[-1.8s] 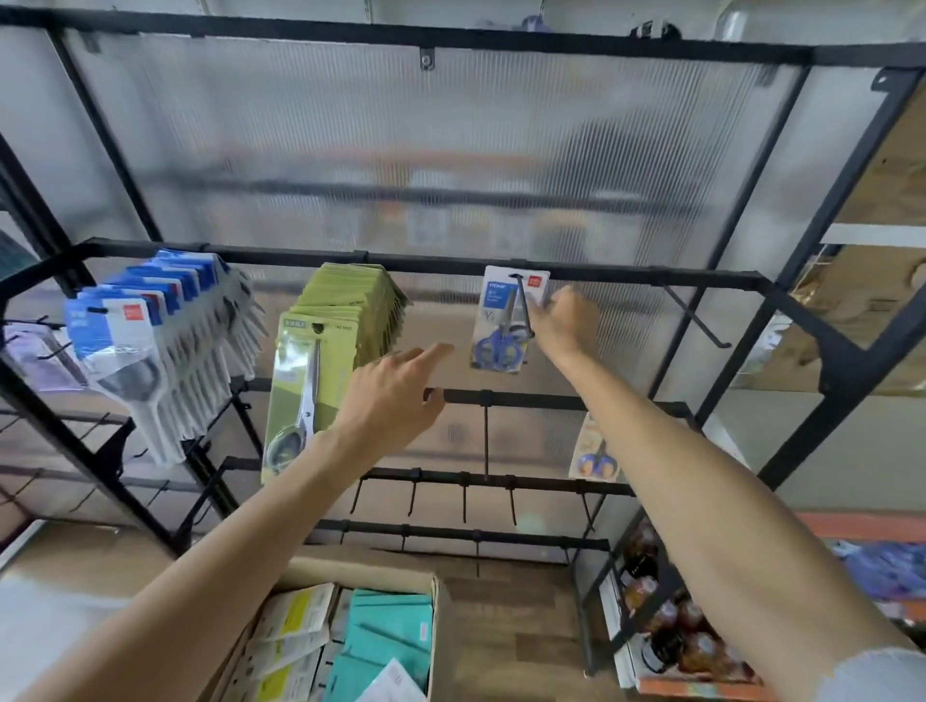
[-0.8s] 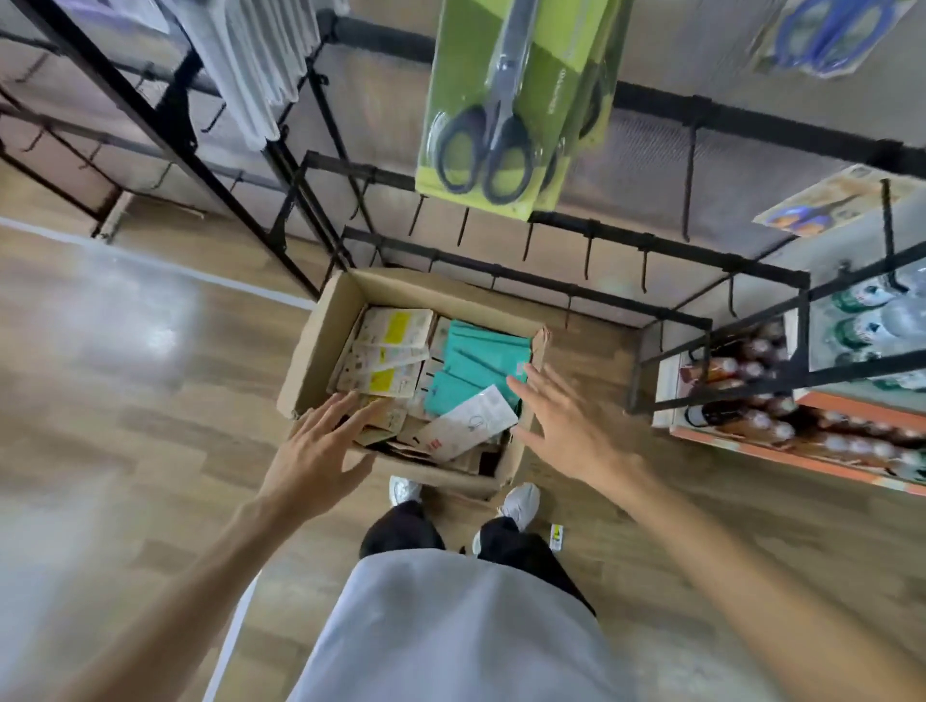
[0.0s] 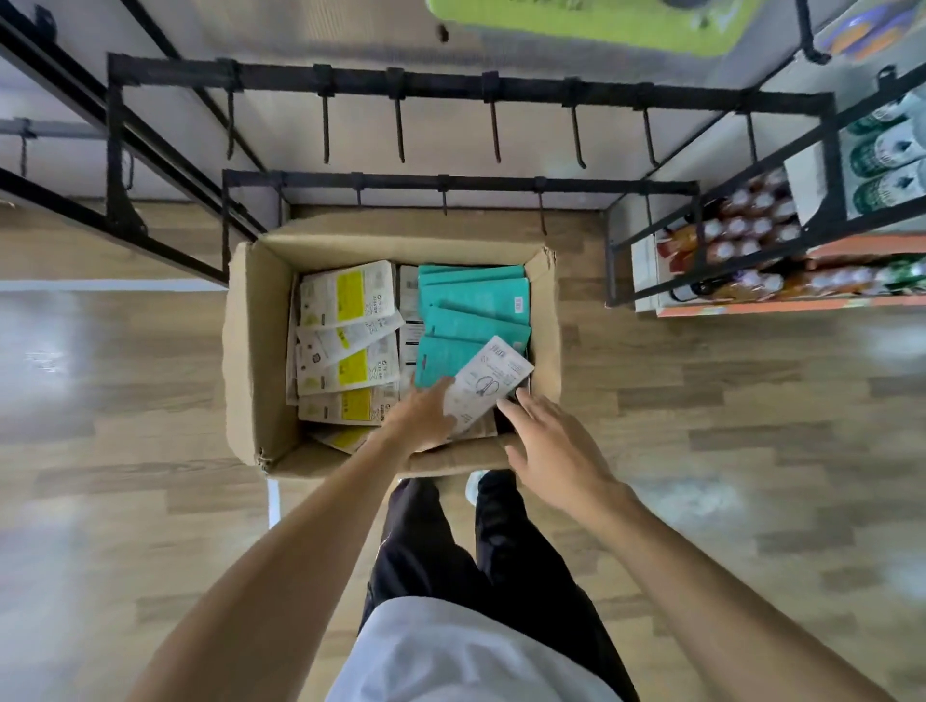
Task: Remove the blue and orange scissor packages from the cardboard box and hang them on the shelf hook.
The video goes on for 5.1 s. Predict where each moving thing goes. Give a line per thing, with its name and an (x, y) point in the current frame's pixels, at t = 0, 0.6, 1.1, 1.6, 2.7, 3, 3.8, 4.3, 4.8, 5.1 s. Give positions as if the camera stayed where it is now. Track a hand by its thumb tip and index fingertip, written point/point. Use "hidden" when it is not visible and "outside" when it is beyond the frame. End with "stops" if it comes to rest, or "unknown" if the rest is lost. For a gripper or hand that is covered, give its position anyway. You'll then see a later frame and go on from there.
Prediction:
blue scissors in white package: (482, 384) (486, 378) (419, 443) (341, 448) (347, 452) (374, 421) (618, 258) (665, 215) (706, 195) (798, 169)
teal scissors package: (449, 362) (449, 362) (449, 362) (451, 374) (475, 361) (599, 337) (795, 194) (745, 9) outside outside
left hand: (449, 416)/(451, 375) (459, 377)/(455, 385) (397, 448)/(380, 429) (313, 449)/(312, 437) (310, 471)/(310, 477) (323, 440)/(343, 431) (610, 270)/(623, 249) (686, 229)/(710, 200) (747, 207)/(743, 190) (848, 186)/(878, 172)
right hand: (510, 443)/(506, 393) (524, 436)/(516, 393) (512, 433)/(504, 413) (466, 387)/(462, 355) (502, 343)/(498, 334) (660, 317)/(652, 292) (844, 175)/(841, 162) outside outside outside

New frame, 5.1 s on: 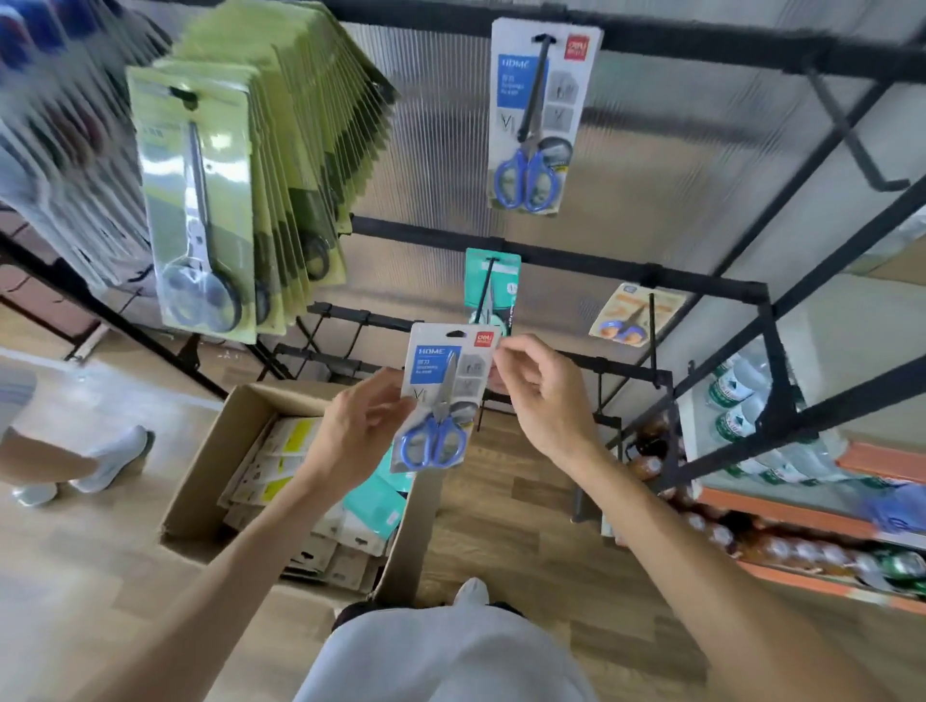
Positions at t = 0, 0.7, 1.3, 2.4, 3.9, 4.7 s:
blue scissors in white package: (444, 397) (499, 295) (531, 147) (527, 132) stops
orange scissors package: hidden hidden hidden hidden (299, 436) (323, 457)
pale yellow package of light blue scissors: (289, 438) (289, 438) (289, 438) (289, 438) (289, 438) (239, 442)
left hand: (407, 403)/(417, 400) (422, 249)/(429, 203) (475, 223)/(478, 148) (285, 565)/(291, 521) (262, 498)/(268, 475) (254, 474)/(252, 446)
right hand: (497, 355)/(494, 351) (562, 189)/(561, 189) (581, 61)/(585, 83) (366, 524)/(377, 469) (313, 452)/(317, 457) (327, 468)/(331, 474)

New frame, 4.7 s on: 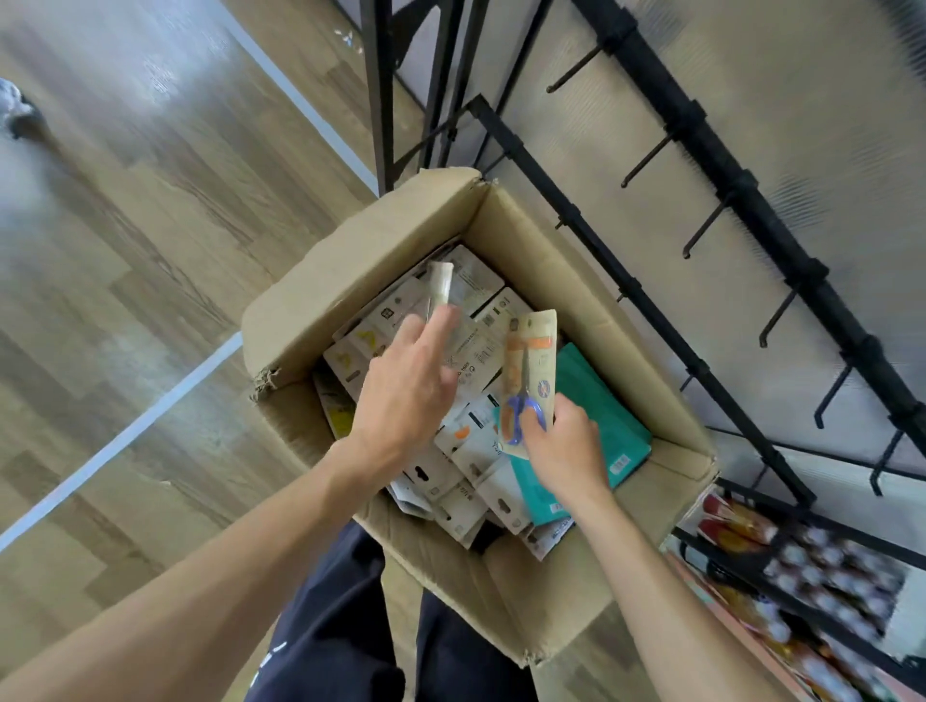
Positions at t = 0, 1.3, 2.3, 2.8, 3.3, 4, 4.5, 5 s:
orange scissors package: (528, 382) (616, 474) hidden hidden outside outside stops
pale yellow package of light blue scissors: (438, 297) (460, 401) outside outside outside outside (901, 619) outside
left hand: (436, 366)/(456, 317) (462, 495)/(411, 383) outside outside outside outside outside outside
right hand: (531, 408)/(527, 416) (587, 473)/(598, 471) outside outside outside outside outside outside

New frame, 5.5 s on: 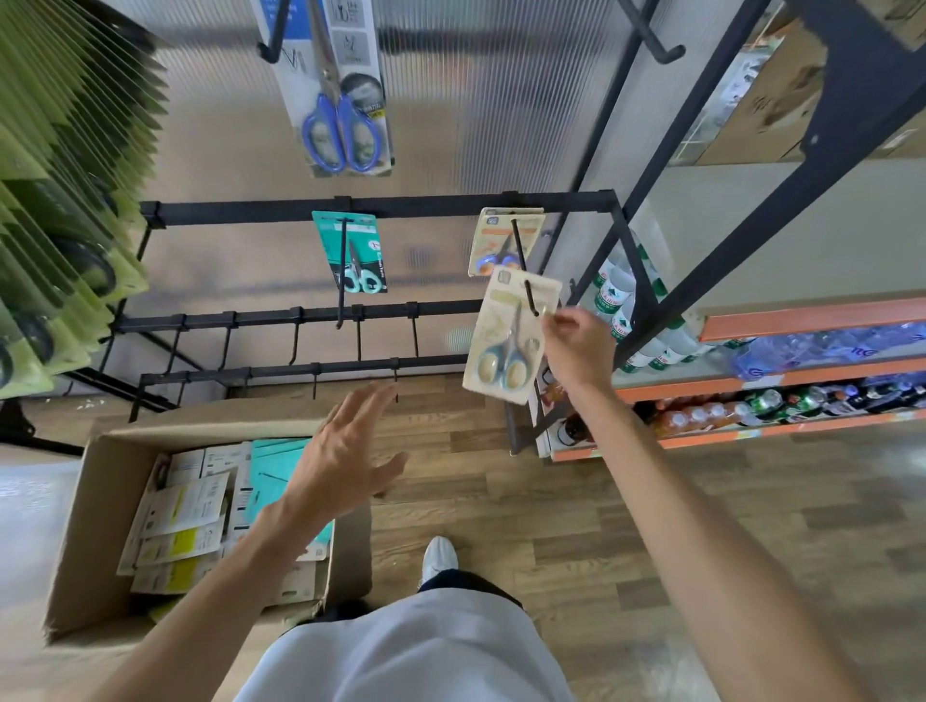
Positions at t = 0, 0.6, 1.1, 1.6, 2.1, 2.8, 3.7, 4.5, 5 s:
pale yellow package of light blue scissors: (512, 334) (505, 250) stops
black scissors in cream package: (185, 504) (185, 504) (185, 504) (185, 504) (185, 504) (169, 497) (257, 480) (275, 492) (268, 486)
pale yellow package of light blue scissors: (181, 544) (181, 544) (181, 544) (181, 544) (181, 544) (172, 532) (189, 498) (209, 524) (210, 526)
left hand: (410, 455)/(395, 385) (404, 459)/(394, 391) (302, 582)/(299, 521) (221, 639)/(207, 575) (155, 604)/(129, 561) (191, 544)/(190, 554) (195, 495)/(193, 512) (226, 547)/(173, 549) (216, 550)/(171, 551)
right hand: (545, 315)/(546, 315) (534, 271)/(538, 279) (384, 508)/(380, 462) (292, 562)/(293, 516) (203, 550)/(207, 512) (193, 493)/(198, 491) (278, 489)/(281, 488) (290, 502)/(293, 502) (290, 494)/(286, 501)

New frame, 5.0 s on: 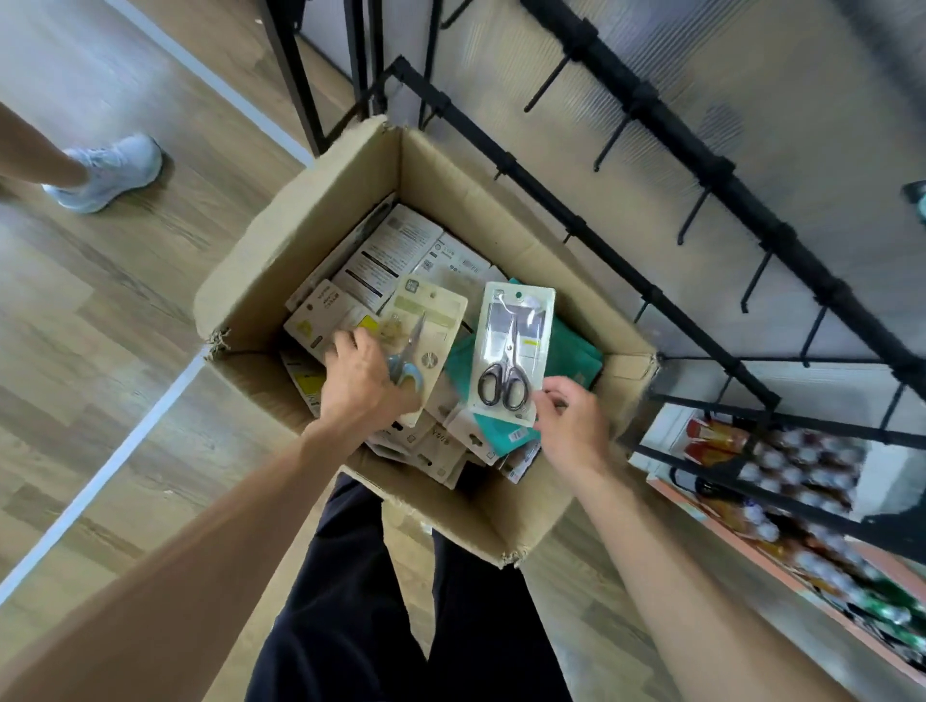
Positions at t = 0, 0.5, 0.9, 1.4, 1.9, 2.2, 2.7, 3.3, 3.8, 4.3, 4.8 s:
black scissors in cream package: (511, 353) (676, 442) outside outside outside outside outside outside outside outside outside
pale yellow package of light blue scissors: (420, 340) (468, 394) (770, 476) outside outside outside outside outside outside outside outside
left hand: (420, 380)/(365, 333) (466, 501)/(424, 392) (728, 596)/(747, 457) outside outside outside outside outside outside outside outside
right hand: (538, 390)/(531, 396) (694, 517)/(679, 514) outside outside outside outside outside outside outside outside outside

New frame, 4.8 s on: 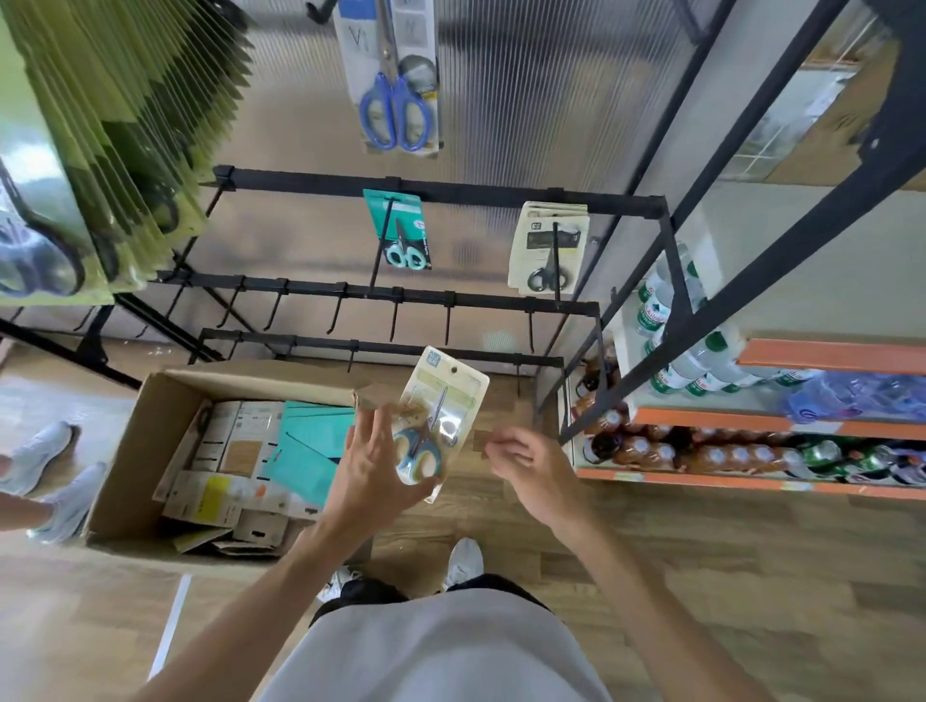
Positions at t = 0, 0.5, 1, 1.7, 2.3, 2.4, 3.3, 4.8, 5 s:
pale yellow package of light blue scissors: (437, 417) (477, 424) (543, 369) (557, 256) (547, 251) (547, 251) hidden hidden hidden
orange scissors package: hidden hidden hidden hidden hidden hidden hidden (187, 524) (168, 526)
teal scissors package: (301, 469) (301, 469) (301, 469) (301, 469) (301, 469) (301, 469) (301, 469) (286, 475) (265, 469)
left hand: (439, 483)/(404, 413) (472, 494)/(440, 424) (451, 478)/(433, 407) (449, 469)/(437, 403) (392, 532)/(386, 468) (371, 539)/(360, 476) (163, 543)/(150, 503) (174, 526)/(170, 521) (166, 531)/(160, 526)
right hand: (484, 449)/(484, 440) (506, 414)/(512, 414) (573, 341)/(577, 340) (571, 237)/(584, 250) (457, 462)/(473, 427) (434, 472)/(448, 434) (251, 509)/(263, 484) (287, 499)/(301, 467) (278, 470)/(279, 472)

